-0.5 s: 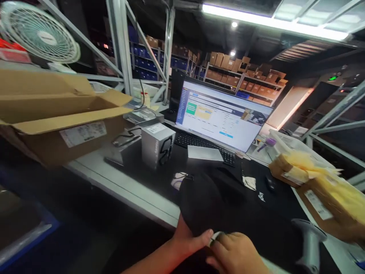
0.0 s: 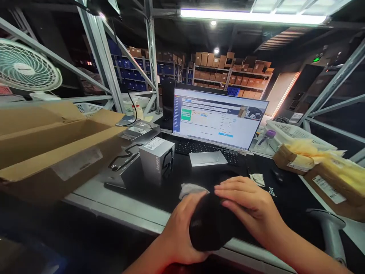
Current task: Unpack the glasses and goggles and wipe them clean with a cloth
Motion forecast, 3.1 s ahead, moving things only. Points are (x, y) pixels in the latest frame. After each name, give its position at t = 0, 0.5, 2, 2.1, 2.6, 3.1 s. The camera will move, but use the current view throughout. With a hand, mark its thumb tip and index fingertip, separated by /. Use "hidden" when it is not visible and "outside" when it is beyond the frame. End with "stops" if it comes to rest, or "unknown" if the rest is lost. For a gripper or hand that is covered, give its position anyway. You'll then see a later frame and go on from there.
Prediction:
black drawstring pouch: (211, 222) (202, 208) (175, 225) (180, 222) (194, 217) (194, 217)
left hand: (208, 249)/(207, 196) (201, 216)/(198, 190) (189, 245)/(193, 246) (188, 249)/(191, 265) (170, 227)/(175, 228) (167, 233)/(172, 236)
right hand: (223, 200)/(214, 197) (223, 215)/(211, 216) (191, 233)/(189, 203) (192, 232)/(189, 204) (241, 180)/(234, 178) (231, 197)/(231, 183)

